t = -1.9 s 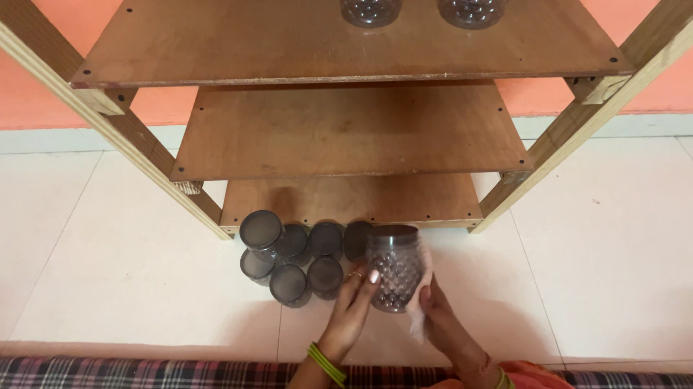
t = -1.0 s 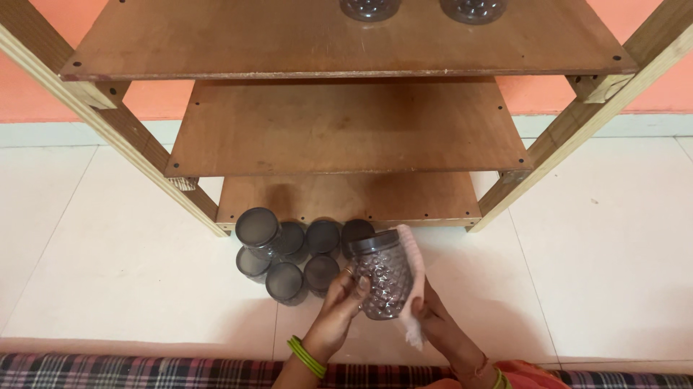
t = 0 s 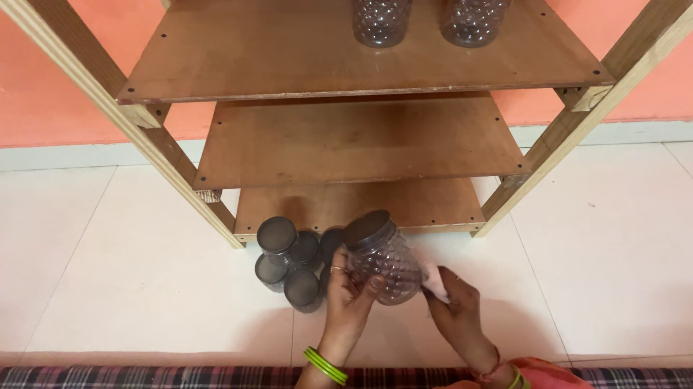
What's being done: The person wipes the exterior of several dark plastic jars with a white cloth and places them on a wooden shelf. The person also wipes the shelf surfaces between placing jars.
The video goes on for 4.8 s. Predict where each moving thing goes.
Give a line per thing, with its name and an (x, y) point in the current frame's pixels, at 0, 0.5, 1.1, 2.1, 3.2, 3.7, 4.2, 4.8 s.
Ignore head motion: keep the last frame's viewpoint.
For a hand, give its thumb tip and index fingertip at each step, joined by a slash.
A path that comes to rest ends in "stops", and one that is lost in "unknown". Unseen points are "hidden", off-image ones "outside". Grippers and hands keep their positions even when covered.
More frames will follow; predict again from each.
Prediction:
large textured plastic jar with dark lid: (382, 257) (283, 158) (269, 8) (269, 9) (270, 9) (275, 13) stops
white cloth: (434, 281) (395, 118) (375, 110) (377, 114) (375, 113) (379, 114) (379, 138) (423, 288)
left hand: (381, 276)/(357, 239) (323, 191)/(248, 149) (307, 25)/outside (292, 44)/(227, 18) (286, 43)/(240, 26) (273, 50)/(250, 46) (286, 160)/(265, 104) (312, 269)/(296, 248)
right hand: (423, 285)/(423, 271) (395, 134)/(405, 108) (380, 109)/(388, 106) (380, 116)/(389, 109) (382, 119)/(389, 110) (386, 121)/(395, 110) (382, 147)/(391, 132) (439, 282)/(425, 270)

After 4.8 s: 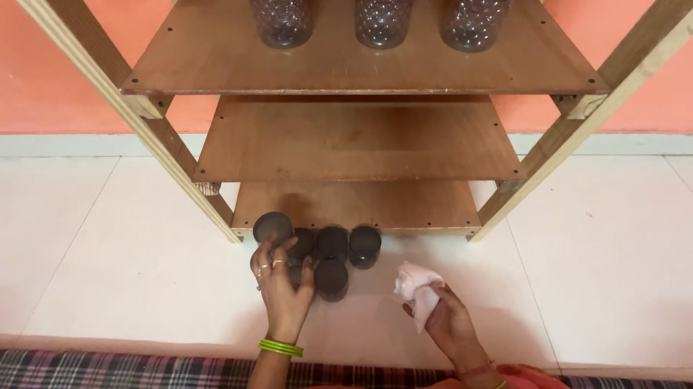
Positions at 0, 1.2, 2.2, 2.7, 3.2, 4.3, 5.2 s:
white cloth: (418, 290) (485, 121) (235, 123) (262, 175) (456, 228) (529, 215) (225, 149)
left hand: (309, 266)/(294, 245) (298, 216)/(274, 174) (282, 212)/(272, 179) (278, 257)/(276, 239) (280, 274)/(274, 253) (283, 262)/(269, 238) (292, 254)/(266, 235)
right hand: (435, 285)/(421, 272) (455, 137)/(484, 121) (232, 130)/(231, 113) (288, 192)/(261, 186) (491, 209)/(458, 195) (528, 247)/(535, 224) (229, 191)/(223, 156)

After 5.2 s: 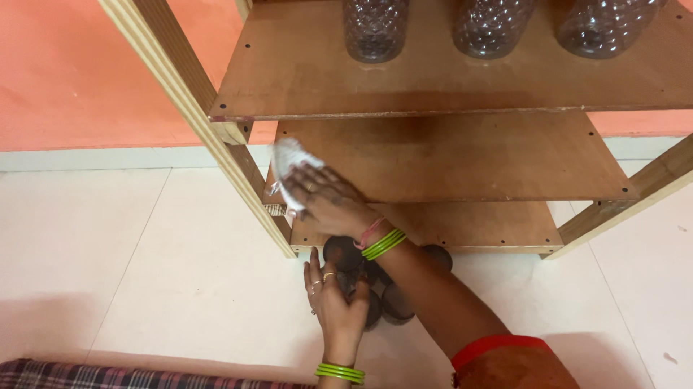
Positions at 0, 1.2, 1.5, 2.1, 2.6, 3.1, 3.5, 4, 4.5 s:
white cloth: (292, 170) (531, 158) (527, 158) (517, 156) (528, 127) (466, 145) (413, 160) (342, 180) (563, 179)
left hand: (362, 279)/(333, 259) (261, 228)/(261, 224) (292, 195)/(279, 177) (286, 246)/(280, 230) (354, 236)/(321, 177) (370, 240)/(325, 178) (360, 238)/(323, 182) (354, 262)/(316, 216) (359, 296)/(302, 266)
right hand: (297, 213)/(289, 177) (538, 188)/(528, 166) (535, 188)/(526, 165) (520, 179)/(520, 163) (502, 123)/(528, 106) (402, 98)/(417, 83) (279, 149)/(273, 131) (361, 209)/(341, 191) (565, 217)/(552, 195)

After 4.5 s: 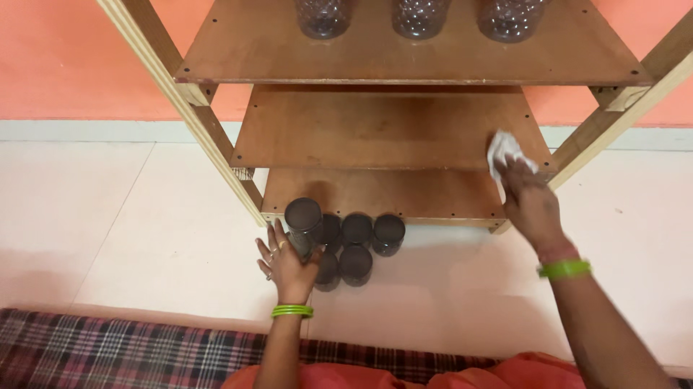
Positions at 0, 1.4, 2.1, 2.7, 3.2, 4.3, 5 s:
white cloth: (506, 155) (437, 257) (440, 281) (447, 282) (455, 287) (474, 256) (435, 273)
small textured plastic jar with dark lid: (304, 220) (382, 247) (417, 283) (434, 302) (372, 240) (390, 257) (426, 258)
left hand: (325, 252)/(276, 223) (390, 273)/(360, 234) (415, 277)/(407, 267) (431, 313)/(418, 269) (372, 253)/(356, 237) (401, 268)/(382, 246) (408, 275)/(399, 244)
right hand: (505, 187)/(496, 168) (453, 277)/(460, 253) (445, 283)/(436, 265) (441, 282)/(425, 280) (449, 275)/(433, 276) (491, 257)/(476, 240) (437, 277)/(447, 241)

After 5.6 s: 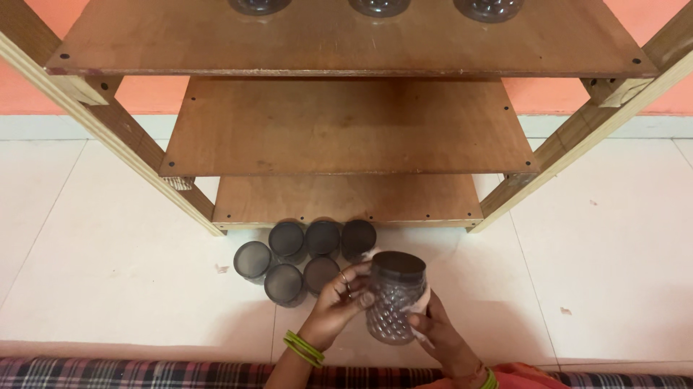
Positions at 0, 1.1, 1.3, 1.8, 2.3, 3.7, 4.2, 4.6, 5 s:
white cloth: (420, 306) (406, 304) (410, 298) (409, 304) (424, 297) (386, 292) (418, 307) (394, 325) (389, 297)
small textured plastic jar with dark lid: (395, 296) (387, 296) (391, 291) (385, 298) (379, 281) (375, 303) (399, 309) (360, 270) (370, 292)
left hand: (372, 294)/(372, 266) (371, 291)/(374, 273) (367, 282)/(370, 264) (371, 292)/(370, 263) (375, 305)/(361, 256) (384, 314)/(375, 267) (395, 312)/(408, 285) (380, 296)/(344, 244) (378, 309)/(361, 255)
right hand: (411, 314)/(396, 271) (387, 320)/(394, 264) (391, 312)/(397, 263) (392, 321)/(392, 271) (430, 288)/(399, 276) (390, 310)/(387, 276) (417, 282)/(403, 275) (407, 287)/(383, 278) (412, 299)/(407, 265)

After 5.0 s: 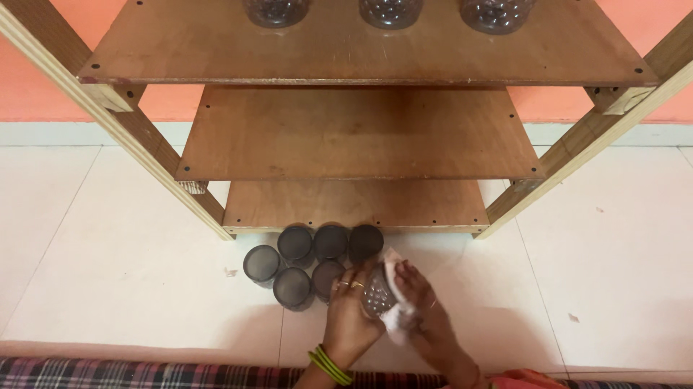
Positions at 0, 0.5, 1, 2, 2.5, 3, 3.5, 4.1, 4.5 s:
white cloth: (397, 297) (433, 298) (421, 306) (434, 302) (422, 320) (395, 328) (396, 314) (383, 306) (414, 321)
small textured plastic jar with dark lid: (378, 293) (406, 305) (390, 289) (412, 324) (389, 292) (381, 290) (388, 283) (348, 256) (349, 253)
left hand: (385, 310)/(370, 256) (405, 325)/(400, 277) (400, 325)/(386, 259) (413, 355)/(411, 291) (403, 320)/(380, 271) (364, 284)/(363, 263) (374, 291)/(371, 266) (319, 261)/(334, 252) (355, 275)/(330, 241)
right hand: (420, 300)/(414, 267) (429, 275)/(403, 263) (422, 301)/(413, 257) (430, 285)/(410, 278) (414, 299)/(412, 273) (397, 319)/(385, 312) (391, 320)/(412, 264) (391, 322)/(380, 292) (414, 299)/(409, 307)

